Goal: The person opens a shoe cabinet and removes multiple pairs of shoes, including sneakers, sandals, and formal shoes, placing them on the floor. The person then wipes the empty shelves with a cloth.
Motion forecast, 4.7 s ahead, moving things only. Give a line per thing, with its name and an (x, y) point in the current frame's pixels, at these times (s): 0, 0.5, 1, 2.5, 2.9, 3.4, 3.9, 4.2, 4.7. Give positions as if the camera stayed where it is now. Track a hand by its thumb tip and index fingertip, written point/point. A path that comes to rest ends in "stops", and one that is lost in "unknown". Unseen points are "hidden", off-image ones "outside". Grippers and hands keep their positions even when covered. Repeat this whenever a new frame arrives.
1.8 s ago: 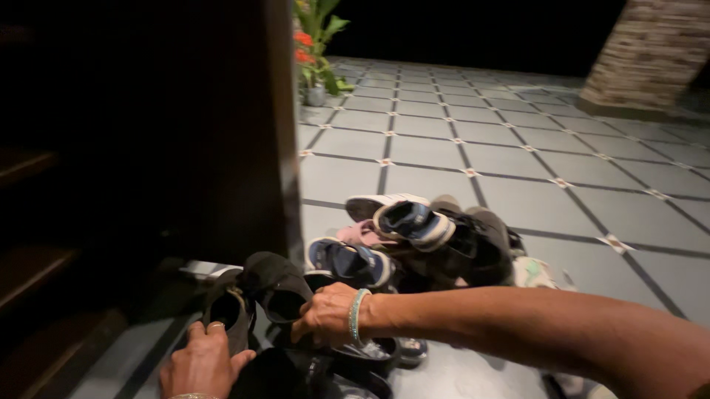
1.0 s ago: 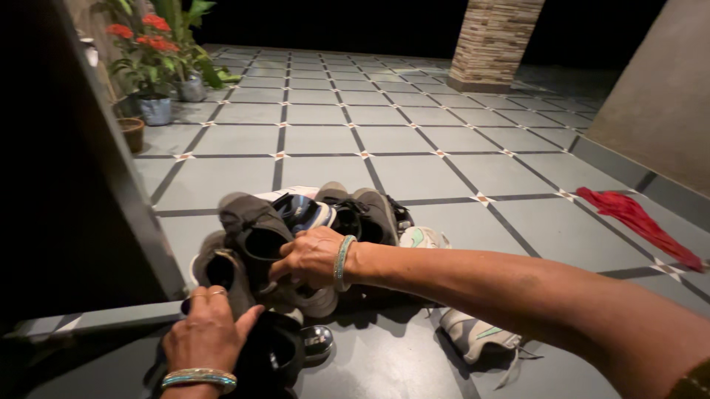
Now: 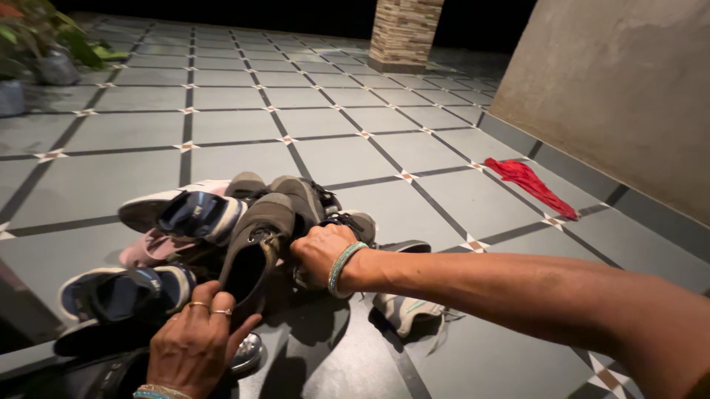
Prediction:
dark gray lace-up sneaker: (255, 249) (318, 235) (308, 273) hidden hidden hidden hidden hidden hidden
dark gray lace-up sneaker: (346, 231) (375, 228) (384, 241) hidden hidden hidden hidden hidden hidden
left hand: (254, 316)/(225, 297) (303, 300)/(310, 281) (320, 307)/(306, 284) outside unknown
right hand: (306, 272)/(305, 259) (360, 266)/(350, 255) (332, 270)/(337, 261) outside unknown

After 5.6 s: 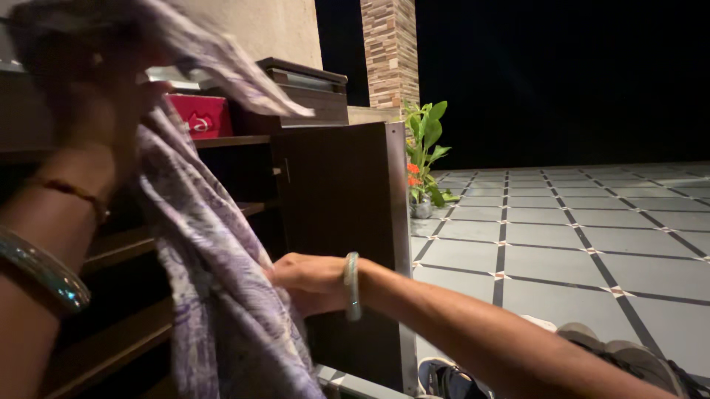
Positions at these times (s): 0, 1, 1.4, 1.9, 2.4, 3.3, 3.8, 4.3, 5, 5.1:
purple and white paisley cloth: (211, 244) (313, 343) (279, 396) (287, 386) (283, 310) (201, 268) (177, 272) (162, 284) (110, 281) (96, 287)
left hand: (120, 59)/(141, 53) (287, 297)/(289, 314) (273, 256)/(249, 273) (237, 220)/(252, 230) (275, 317)/(280, 312) (167, 262)/(182, 254) (155, 269)/(148, 243) (178, 264)/(118, 242) (108, 308)/(85, 274) (108, 300)/(72, 276)
right hand: (251, 282)/(237, 305) (295, 193)/(307, 206) (290, 319)/(291, 280) (270, 264)/(267, 269) (297, 239)/(282, 223) (191, 212)/(221, 182) (160, 229)/(169, 207) (182, 222)/(178, 199) (154, 228)/(145, 201) (130, 235)/(138, 206)

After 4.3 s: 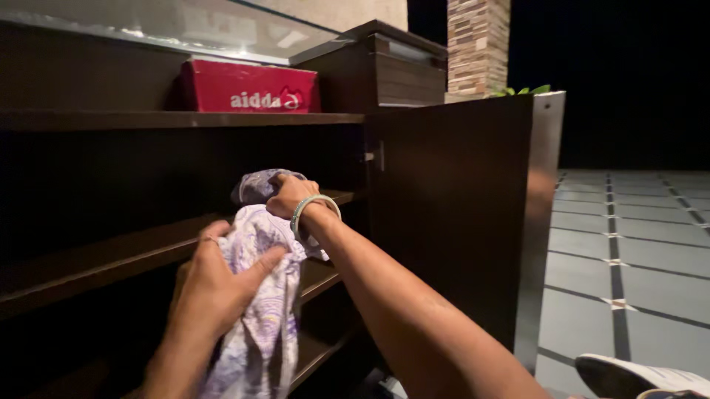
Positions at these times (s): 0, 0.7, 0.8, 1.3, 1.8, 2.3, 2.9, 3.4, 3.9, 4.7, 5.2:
purple and white paisley cloth: (266, 277) (237, 259) (227, 264) (162, 293) (91, 308) (31, 308) outside (97, 371) outside outside (148, 376)
left hand: (279, 253)/(221, 223) (212, 297)/(193, 256) (213, 290)/(181, 259) (137, 318)/(96, 289) (62, 336)/outside outside outside outside outside outside (51, 364)/(60, 351)
right hand: (276, 204)/(272, 180) (251, 209)/(243, 180) (229, 214)/(236, 184) (140, 262)/(119, 224) (59, 283)/(52, 236) (24, 265)/outside outside (71, 315)/(20, 304) outside/(86, 335) (83, 392)/(98, 377) (160, 311)/(209, 297)

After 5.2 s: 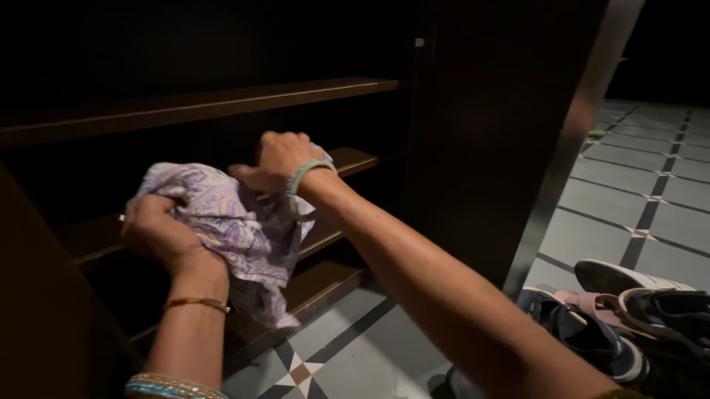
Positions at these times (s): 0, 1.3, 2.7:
purple and white paisley cloth: (231, 224) (175, 296) (280, 243)
left hand: (163, 198)/(168, 190) (161, 224)/(133, 239) (286, 178)/(267, 172)
right hand: (236, 176)/(272, 174) (237, 246)/(270, 247) (359, 208)/(367, 218)

